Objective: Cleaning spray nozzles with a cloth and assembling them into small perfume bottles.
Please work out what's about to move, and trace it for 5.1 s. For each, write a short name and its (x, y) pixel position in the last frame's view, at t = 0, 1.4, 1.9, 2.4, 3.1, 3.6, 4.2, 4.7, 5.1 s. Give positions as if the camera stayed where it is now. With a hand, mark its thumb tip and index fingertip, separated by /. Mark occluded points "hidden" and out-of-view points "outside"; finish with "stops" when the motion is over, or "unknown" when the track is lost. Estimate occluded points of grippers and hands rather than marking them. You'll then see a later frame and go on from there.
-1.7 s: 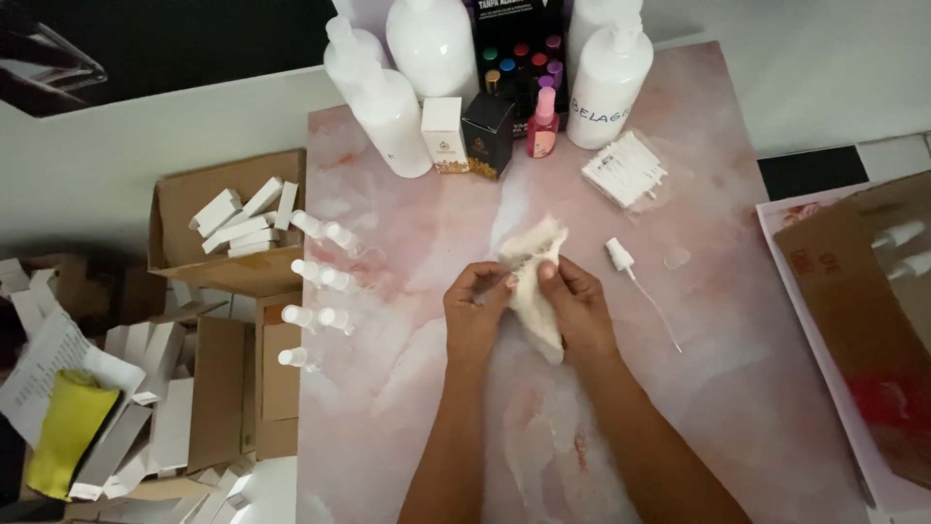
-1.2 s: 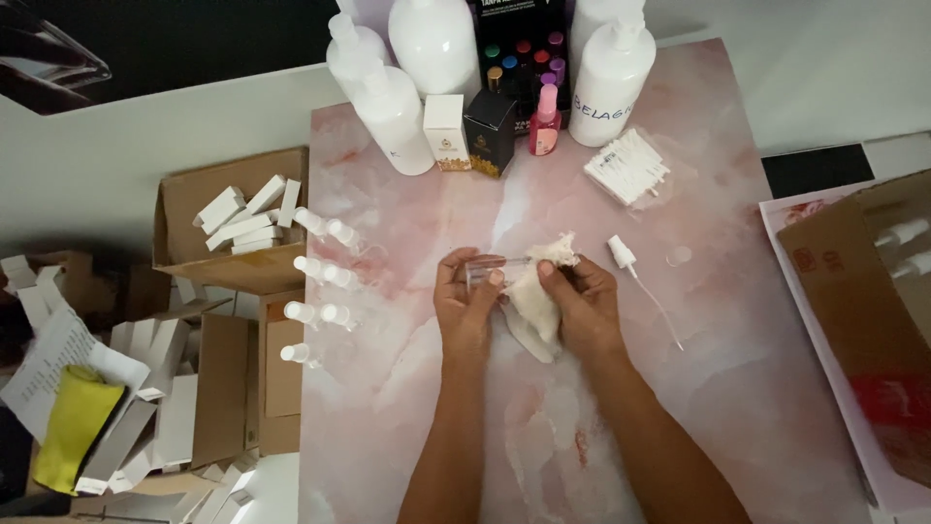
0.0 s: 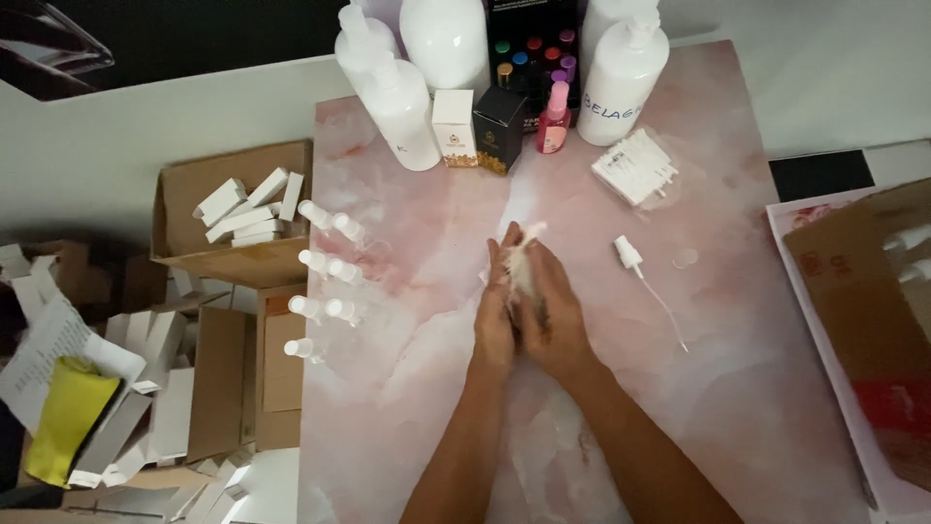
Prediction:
off-white cloth: (521, 272) (517, 307) (493, 280) (527, 269) (472, 278) (520, 264) (548, 263) (551, 267) (473, 292)
small clear perfume bottle: (512, 295) (471, 274) (492, 286) (514, 297) (514, 298) (514, 299) (528, 298) stops
left hand: (510, 274)/(517, 232) (430, 257)/(460, 243) (474, 266)/(481, 237) (519, 272)/(512, 261) (486, 274)/(481, 252) (520, 270)/(521, 248) (520, 264)/(519, 252) (518, 259)/(543, 289) (468, 262)/(465, 232)
right hand: (519, 293)/(531, 246) (532, 282)/(531, 317) (520, 292)/(540, 236) (535, 283)/(539, 227) (489, 328)/(472, 275) (534, 293)/(533, 230) (550, 271)/(537, 256) (556, 275)/(537, 252) (477, 331)/(469, 280)

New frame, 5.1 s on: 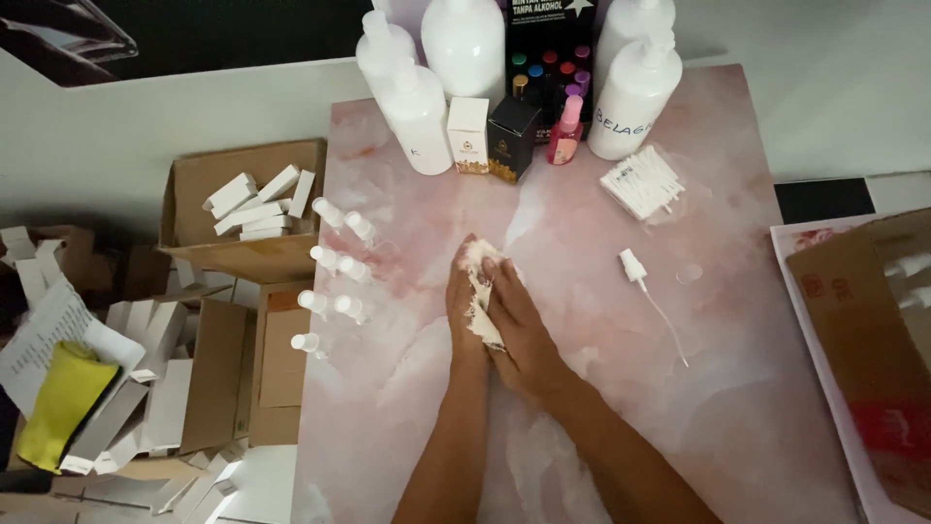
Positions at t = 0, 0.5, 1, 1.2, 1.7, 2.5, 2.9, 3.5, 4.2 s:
off-white cloth: (479, 295) (523, 286) (560, 288) (557, 291) (565, 297) (525, 279) (513, 268) (565, 280) (538, 236)
small clear perfume bottle: (535, 301) (532, 296) (530, 291) (529, 279) (532, 280) (511, 273) (501, 269) (524, 277) hidden
left hand: (475, 266)/(473, 236) (523, 285)/(512, 237) (528, 282)/(532, 257) (542, 287)/(532, 247) (550, 297)/(530, 255) (518, 268)/(507, 240) (503, 274)/(493, 252) (538, 284)/(519, 269) (517, 272)/(517, 248)
right hand: (482, 334)/(476, 283) (538, 295)/(530, 245) (560, 270)/(552, 271) (555, 269)/(551, 261) (574, 260)/(576, 260) (527, 315)/(518, 259) (506, 309)/(511, 262) (573, 266)/(576, 252) (531, 292)/(527, 257)

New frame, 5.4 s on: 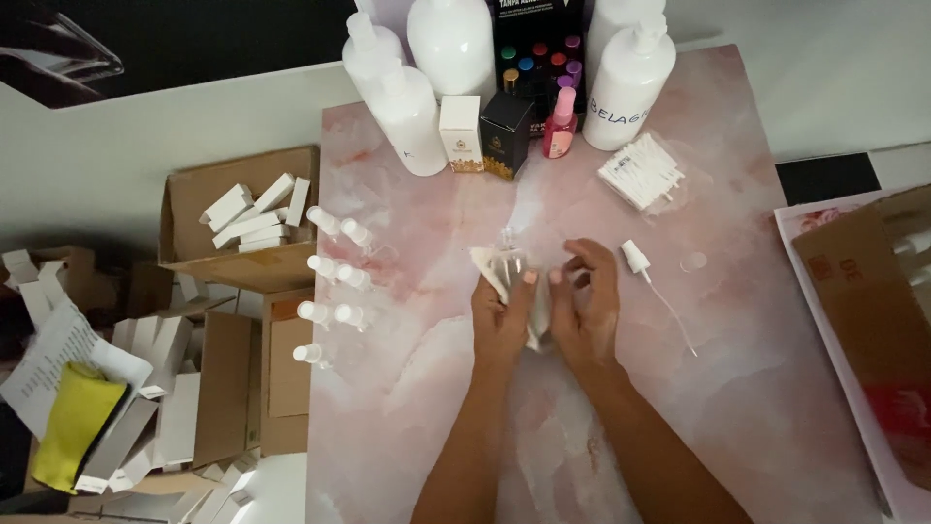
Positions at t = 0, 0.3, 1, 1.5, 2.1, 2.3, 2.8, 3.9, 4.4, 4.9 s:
off-white cloth: (498, 279) (515, 278) (485, 267) (511, 266) (511, 285) (495, 282) (525, 249) (535, 294) (487, 277) (552, 264)
small clear perfume bottle: (512, 265) (540, 273) (524, 291) (545, 272) (560, 261) (539, 269) (501, 273) (495, 278) (511, 278) (529, 277)
left hand: (527, 281)/(528, 270) (560, 287)/(546, 279) (501, 263)/(489, 242) (509, 274)/(526, 297) (511, 270)/(517, 260) (485, 277)/(485, 266) (504, 256)/(514, 270) (486, 267)/(490, 250) (492, 277)/(508, 270) (552, 284)/(554, 297)
right hand: (554, 270)/(566, 245) (559, 275)/(558, 247) (511, 298)/(529, 281) (526, 290)/(543, 251) (544, 272)/(574, 231) (542, 281)/(563, 254) (517, 300)/(521, 248) (574, 262)/(550, 278) (506, 313)/(498, 263) (583, 263)/(555, 292)

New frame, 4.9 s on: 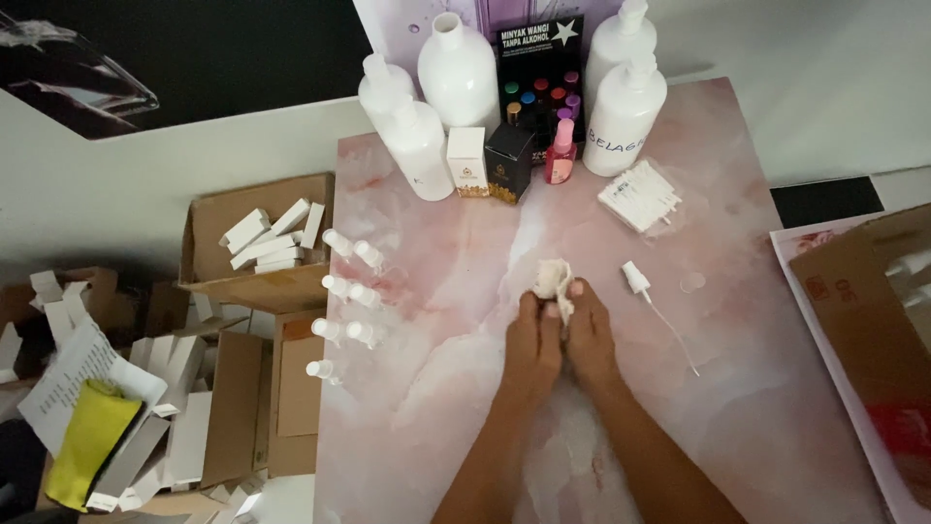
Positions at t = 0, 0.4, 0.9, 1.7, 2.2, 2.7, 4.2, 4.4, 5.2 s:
off-white cloth: (554, 284) (556, 273) (557, 292) (580, 289) (590, 290) (550, 309) (555, 315) (571, 313) (564, 344)
small clear perfume bottle: (531, 295) (545, 295) (551, 293) (560, 291) (570, 296) hidden hidden hidden (543, 323)
left hand: (554, 302)/(556, 315) (554, 303)/(562, 291) (521, 290)/(553, 328) (563, 313)/(570, 312) (570, 319)/(578, 298) (534, 297)/(568, 297) (522, 292)/(562, 292) (545, 301)/(575, 300) (543, 315)/(570, 313)
right hand: (583, 282)/(558, 310) (584, 280)/(554, 277) (539, 300)/(535, 275) (583, 274)/(545, 286) (600, 265)/(562, 285) (515, 327)/(538, 277) (540, 304)/(538, 301) (541, 300)/(536, 299) (560, 291)/(554, 297)

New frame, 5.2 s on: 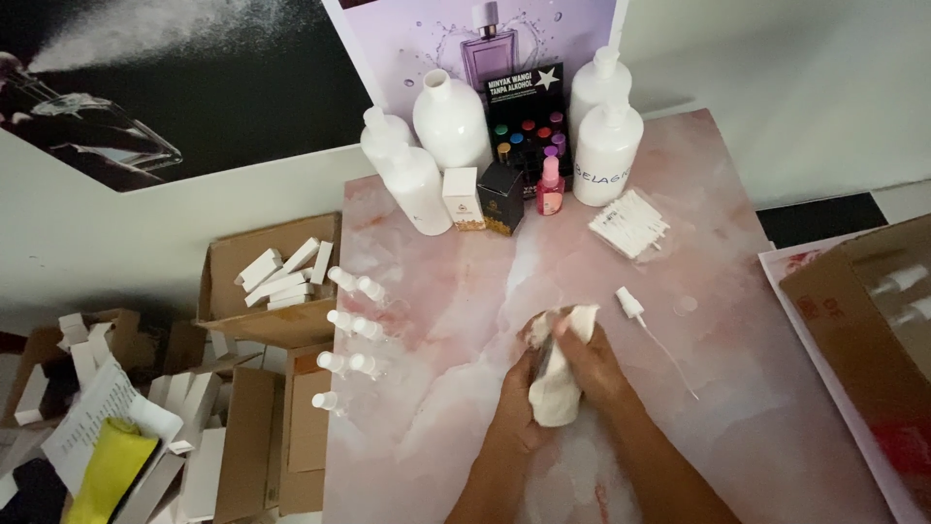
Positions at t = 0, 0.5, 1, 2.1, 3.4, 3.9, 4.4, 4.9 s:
off-white cloth: (560, 370) (570, 354) (546, 306) (552, 340) (580, 318) (548, 328) (562, 307) (568, 312)
small clear perfume bottle: (540, 349) (553, 336) hidden hidden (552, 343) (531, 334) (510, 326) (524, 339)
left hand: (539, 342)/(566, 339) (550, 352)/(552, 331) (540, 334)/(520, 315) (536, 337)/(557, 333) (566, 360)/(563, 329) (551, 342)/(555, 325) (541, 330)/(513, 310) (553, 342)/(532, 318)
right hand: (553, 318)/(548, 324) (568, 304)/(542, 335) (551, 324)/(563, 294) (537, 316)/(539, 323) (592, 290)/(554, 315) (558, 314)/(529, 319) (543, 303)/(532, 328) (567, 314)/(557, 361)

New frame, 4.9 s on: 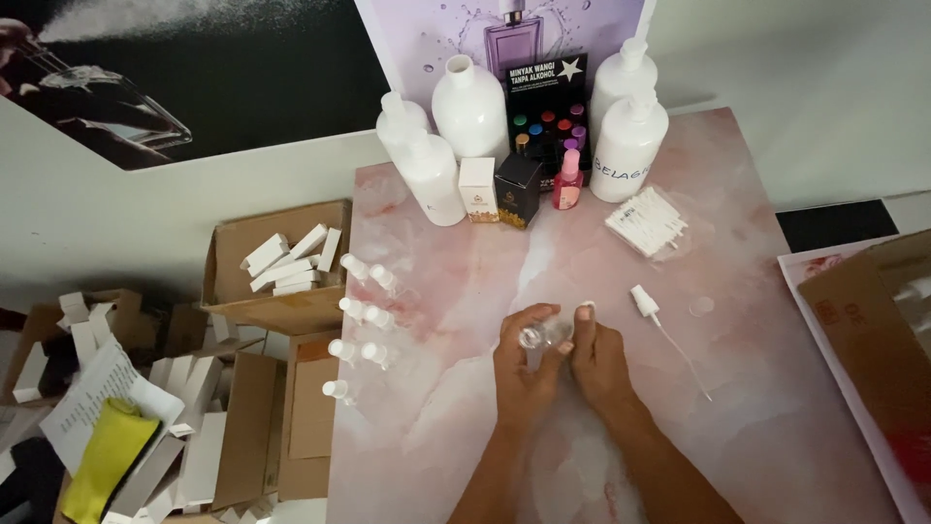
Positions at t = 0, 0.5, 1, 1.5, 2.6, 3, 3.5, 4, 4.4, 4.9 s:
off-white cloth: (583, 310) (565, 324) (551, 308) (613, 293) (578, 329) (588, 320) (583, 324) (609, 319) (610, 325) (583, 331)
small clear perfume bottle: (543, 335) (546, 325) (523, 310) (502, 316) (503, 307) stops
white spray nozzle with dip tube: (646, 304) (646, 304) (646, 304) hidden hidden hidden hidden (557, 329) (578, 331) hidden
left hand: (571, 339)/(550, 315) (537, 329)/(545, 300) (535, 324)/(511, 291) (520, 315)/(491, 292) (585, 346)/(576, 332) (584, 342)/(578, 324) (596, 348)/(609, 348) (557, 341)/(564, 314) (580, 341)/(573, 334) (592, 344)/(582, 343)
right hand: (583, 312)/(569, 359) (577, 318)/(552, 310) (556, 326)/(538, 339) (612, 308)/(611, 302) (587, 328)/(581, 326) (614, 301)/(618, 301) (601, 315)/(595, 326) (664, 292)/(652, 293) (633, 304)/(613, 305) (588, 319)/(579, 330)

